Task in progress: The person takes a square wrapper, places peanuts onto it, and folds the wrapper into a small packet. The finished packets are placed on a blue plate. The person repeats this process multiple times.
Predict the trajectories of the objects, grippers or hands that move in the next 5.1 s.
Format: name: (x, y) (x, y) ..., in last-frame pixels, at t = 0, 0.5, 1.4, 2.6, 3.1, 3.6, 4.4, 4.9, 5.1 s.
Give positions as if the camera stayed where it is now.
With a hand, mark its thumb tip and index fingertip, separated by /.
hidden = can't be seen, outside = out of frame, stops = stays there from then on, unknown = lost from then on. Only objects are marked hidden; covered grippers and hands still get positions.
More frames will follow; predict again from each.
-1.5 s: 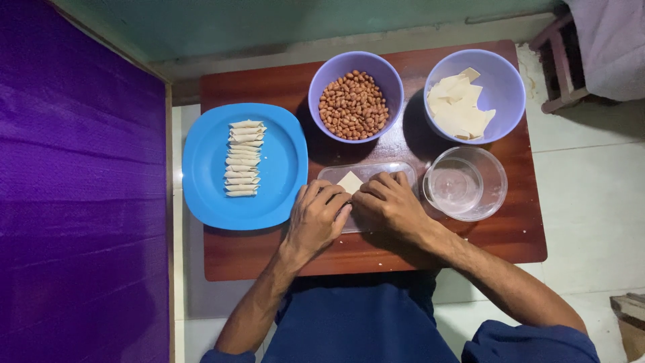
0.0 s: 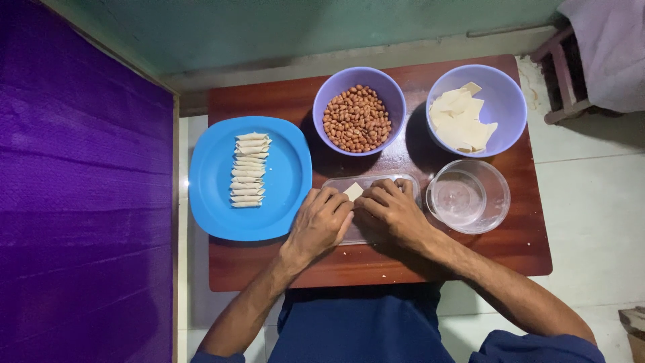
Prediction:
left hand: (354, 212)/(350, 208) (352, 208)/(349, 205) (351, 205)/(350, 203) (350, 199)/(348, 199) (351, 199)/(349, 196) (350, 202)/(348, 198) stops

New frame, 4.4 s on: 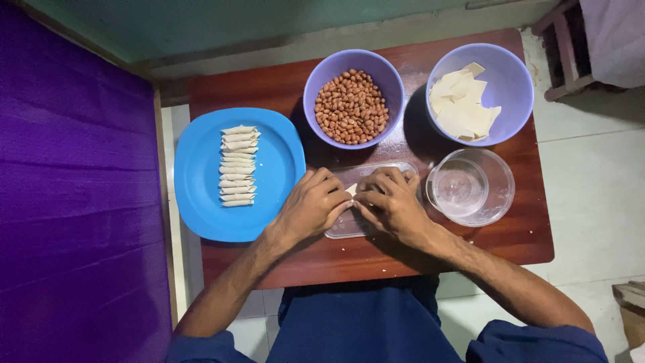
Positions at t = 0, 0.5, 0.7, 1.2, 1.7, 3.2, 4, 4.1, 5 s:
pale dough wrapper roll: (352, 191) (353, 188) (351, 190) (352, 189) (353, 189) hidden (346, 193) (345, 192) (335, 183)
left hand: (350, 203)/(347, 200) (351, 201)/(345, 195) (350, 201)/(345, 197) (350, 198)/(344, 196) (351, 194)/(341, 195) (350, 191)/(344, 190) (351, 201)/(348, 170) (348, 203)/(344, 168) (342, 196)/(335, 171)
right hand: (359, 204)/(358, 201) (358, 209)/(350, 200) (359, 202)/(355, 196) (360, 204)/(356, 195) (362, 197)/(354, 192) (362, 193)/(360, 191) (352, 191)/(346, 199) (346, 193)/(341, 206) (346, 188)/(344, 177)

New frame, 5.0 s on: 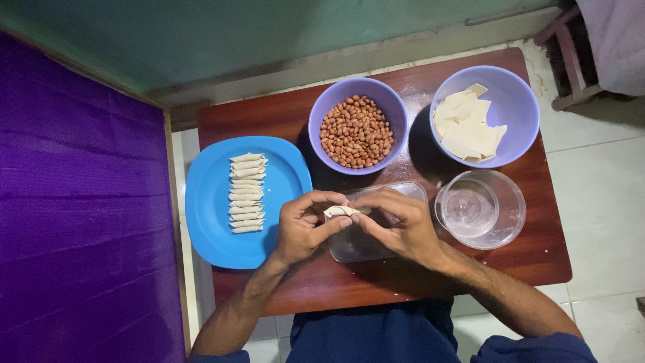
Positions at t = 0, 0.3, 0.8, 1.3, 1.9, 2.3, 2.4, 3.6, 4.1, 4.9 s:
left hand: (349, 223)/(342, 198) (344, 213)/(333, 192) (351, 223)/(338, 196) (342, 217)/(334, 192) (338, 216)/(329, 191) (338, 218)/(331, 192) (338, 218)/(330, 193) (336, 217)/(324, 190) stops
right hand: (353, 217)/(351, 206) (349, 219)/(346, 206) (356, 211)/(352, 196) (448, 223)/(476, 207) (423, 243)/(438, 225) (363, 232)/(365, 232) (360, 231)/(359, 227) (365, 234)/(350, 226) (366, 227)/(352, 215) (359, 224)/(343, 213)

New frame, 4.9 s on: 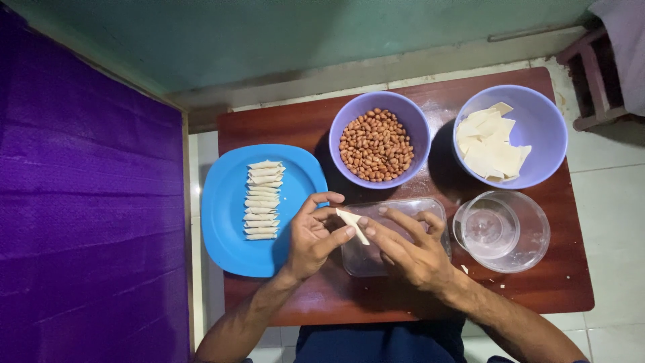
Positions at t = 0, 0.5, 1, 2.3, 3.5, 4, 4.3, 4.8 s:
pale dough wrapper roll: (352, 223) (354, 224) (355, 220) (361, 227) (362, 235) (367, 238) (372, 240) (373, 235)
left hand: (354, 232)/(341, 200) (354, 232)/(343, 202) (355, 228)/(340, 204) (365, 238)/(352, 212) (362, 240)/(355, 225) (368, 241)/(366, 232) (368, 244)/(367, 240) (368, 239)/(366, 237)
right hand: (380, 241)/(365, 230) (379, 244)/(364, 227) (370, 246)/(376, 197) (371, 236)/(381, 203) (377, 237)/(386, 211) (380, 237)/(387, 211) (372, 242)/(383, 210) (372, 240)/(386, 199)

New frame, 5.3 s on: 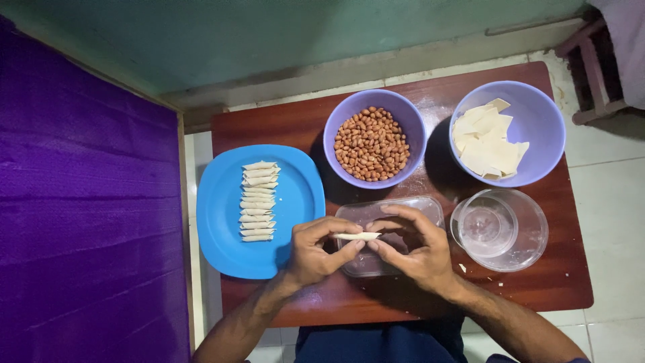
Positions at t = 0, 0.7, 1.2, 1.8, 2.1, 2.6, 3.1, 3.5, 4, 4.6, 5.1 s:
pale dough wrapper roll: (357, 236) (357, 238) (355, 233) (347, 227) (347, 228) (349, 237) (355, 237) (358, 235) (359, 237) (361, 236) (365, 233)
left hand: (362, 242)/(359, 232) (365, 246)/(360, 233) (358, 241)/(356, 226) (351, 234)/(348, 222) (352, 234)/(348, 221) (352, 239)/(348, 230) (365, 239)/(358, 230) (366, 247)/(360, 231) (366, 249)/(360, 230) (366, 246)/(361, 226) (360, 238)/(353, 227)
right hand: (369, 246)/(381, 209) (370, 245)/(377, 216) (379, 243)/(381, 216) (380, 243)/(380, 217) (379, 240)/(379, 215) (376, 244)/(376, 219) (365, 248)/(364, 233) (371, 241)/(369, 229) (370, 243)/(369, 230) (370, 239)/(368, 228) (373, 236)/(371, 221)

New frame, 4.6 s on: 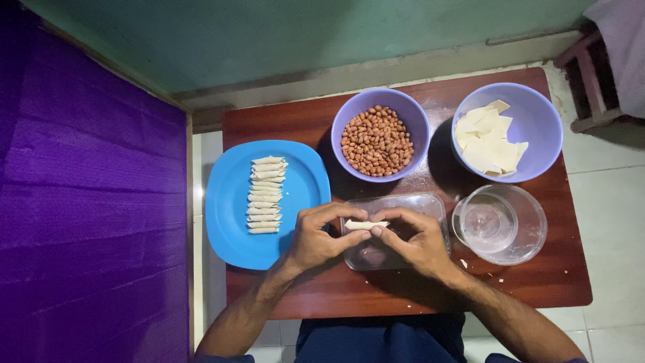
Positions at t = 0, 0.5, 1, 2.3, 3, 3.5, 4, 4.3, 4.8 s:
pale dough wrapper roll: (366, 225) (370, 221) (371, 221) (368, 220) (369, 221) (365, 224) (358, 231) (347, 234) (285, 245)
left hand: (370, 233)/(366, 214) (364, 226)/(358, 214) (364, 226)/(356, 212) (364, 223)/(358, 218) (363, 223)/(359, 223) (362, 230)/(357, 220) (358, 236)/(356, 229) (347, 244)/(348, 226) (239, 233)/(234, 221)
right hand: (375, 229)/(372, 218) (377, 225)/(375, 211) (378, 228)/(376, 218) (380, 226)/(381, 219) (381, 226)/(380, 220) (378, 229)/(378, 222) (365, 235)/(363, 224) (354, 239)/(350, 228) (292, 252)/(293, 246)

